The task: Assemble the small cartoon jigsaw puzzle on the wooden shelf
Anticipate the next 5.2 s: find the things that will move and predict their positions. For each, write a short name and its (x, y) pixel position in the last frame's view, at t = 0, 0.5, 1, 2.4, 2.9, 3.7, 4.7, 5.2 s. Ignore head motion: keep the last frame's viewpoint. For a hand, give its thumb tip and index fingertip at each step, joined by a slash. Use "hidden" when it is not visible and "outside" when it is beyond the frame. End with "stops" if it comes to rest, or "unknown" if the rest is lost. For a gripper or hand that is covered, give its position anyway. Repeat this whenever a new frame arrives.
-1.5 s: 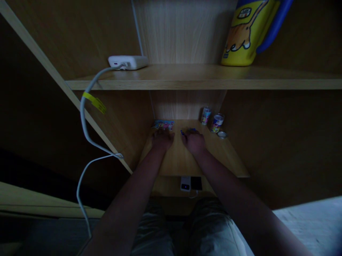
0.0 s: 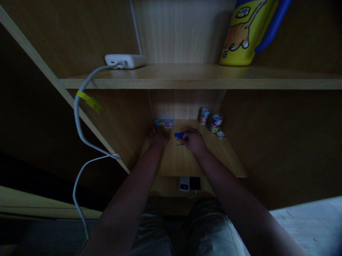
dark blue cartoon jigsaw puzzle: (182, 138) (180, 138) (181, 139) (181, 145) stops
left hand: (168, 131)/(159, 128) (173, 138)/(175, 135) (172, 138)/(170, 133) (172, 139)/(172, 138) (169, 135)/(169, 135) (169, 134)/(169, 135) (171, 136)/(172, 138) (177, 140)/(174, 138)
right hand: (181, 139)/(184, 140) (188, 137)/(184, 136) (195, 136)/(193, 134) (189, 134)/(192, 136) (187, 142)/(188, 139) (188, 138)/(187, 138) (187, 137)/(187, 137) (186, 134)/(188, 133)

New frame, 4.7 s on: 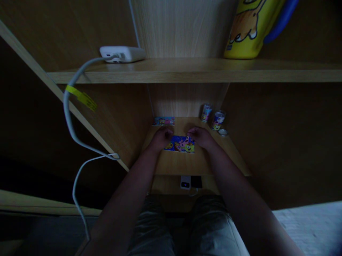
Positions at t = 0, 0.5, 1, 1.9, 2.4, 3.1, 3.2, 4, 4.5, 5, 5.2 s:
left hand: (172, 134)/(173, 136) (178, 138)/(174, 136) (176, 138)/(174, 136) (171, 138)/(173, 136) stops
right hand: (188, 134)/(188, 135) (187, 132)/(189, 131) (189, 127)/(191, 126) (195, 130)/(196, 130) (195, 129)/(197, 126) (202, 131)/(201, 130) (202, 132)/(201, 131) (197, 130)/(195, 130) (201, 133)/(204, 131) (202, 127)/(201, 127) (205, 131)/(207, 131)

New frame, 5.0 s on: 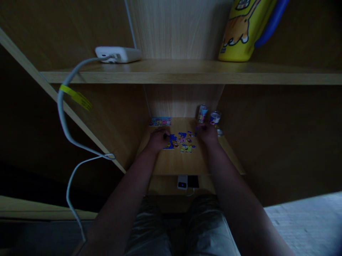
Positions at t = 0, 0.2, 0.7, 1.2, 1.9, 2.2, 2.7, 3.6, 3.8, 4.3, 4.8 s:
right hand: (199, 127)/(198, 128) (201, 132)/(203, 131) (191, 136)/(191, 135) (191, 135)/(193, 135) (190, 137)/(190, 137) (192, 135)/(191, 137) (194, 135)/(194, 136) (195, 129)/(195, 132) (198, 131)/(200, 132) (188, 143)/(191, 142) (202, 128)/(201, 128)

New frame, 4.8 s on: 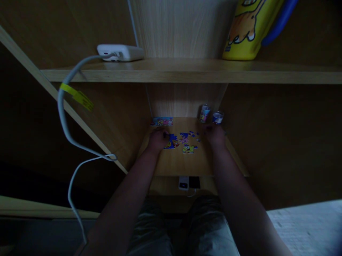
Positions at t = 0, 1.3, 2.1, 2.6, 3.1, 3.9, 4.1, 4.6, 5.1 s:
dark blue cartoon jigsaw puzzle: (172, 142) (172, 141) (171, 141) (172, 141) (171, 140) (170, 133) stops
pink and blue jigsaw section: (184, 138) (184, 138) (184, 138) (184, 138) (185, 139) (192, 134) stops
left hand: (166, 136)/(168, 135) (166, 135)/(168, 136) (164, 135)/(166, 136) (171, 137)/(175, 137) (172, 139)/(174, 141) (177, 139)/(181, 138) (177, 139)/(182, 138) (180, 142)/(183, 143) (179, 140)/(182, 142)
right hand: (204, 128)/(203, 128) (196, 132)/(196, 132) (194, 131)/(193, 131) (182, 139)/(186, 133) (185, 135)/(188, 134) (192, 140)/(192, 142) (195, 148)/(194, 149) (202, 145)/(201, 144) (190, 153)/(191, 149)

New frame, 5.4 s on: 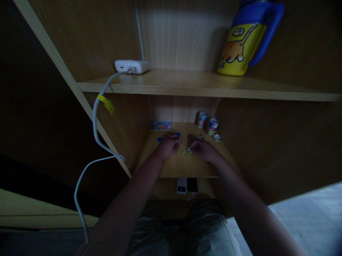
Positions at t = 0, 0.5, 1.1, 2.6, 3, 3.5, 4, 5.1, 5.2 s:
left hand: (178, 144)/(181, 146) (178, 144)/(181, 146) (178, 144)/(180, 146) (178, 144)/(180, 146) (178, 143)/(180, 146) (177, 143)/(181, 144) (177, 143)/(181, 142) (173, 142)/(177, 140) (172, 142)/(175, 140)
right hand: (190, 149)/(191, 149) (192, 144)/(195, 145) (195, 144)/(198, 145) (196, 146)/(196, 144) (197, 146)/(198, 142) (198, 147)/(202, 148) (197, 149)/(199, 150) (197, 148)/(195, 148) (195, 148)/(195, 151)

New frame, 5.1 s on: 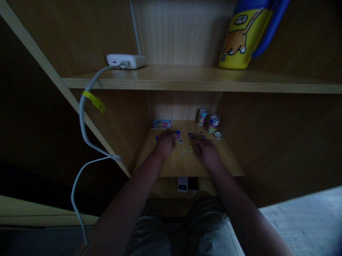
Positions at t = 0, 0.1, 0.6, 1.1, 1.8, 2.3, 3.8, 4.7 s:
dark blue cartoon jigsaw puzzle: (168, 135) (167, 135) (167, 135) (166, 135) (161, 136) (153, 138) stops
left hand: (173, 141)/(177, 138) (171, 141)/(175, 138) (173, 142)/(181, 138) (173, 142)/(180, 139) (169, 138)/(171, 140) (169, 135)/(171, 134) (182, 139)/(182, 135) (179, 138)/(180, 139)
right hand: (197, 146)/(196, 146) (196, 147)/(196, 149) (180, 150)/(177, 143) (184, 142)/(188, 140) (186, 137)/(190, 136) (185, 138)/(187, 138) (187, 131)/(186, 131) (188, 132)/(187, 132)

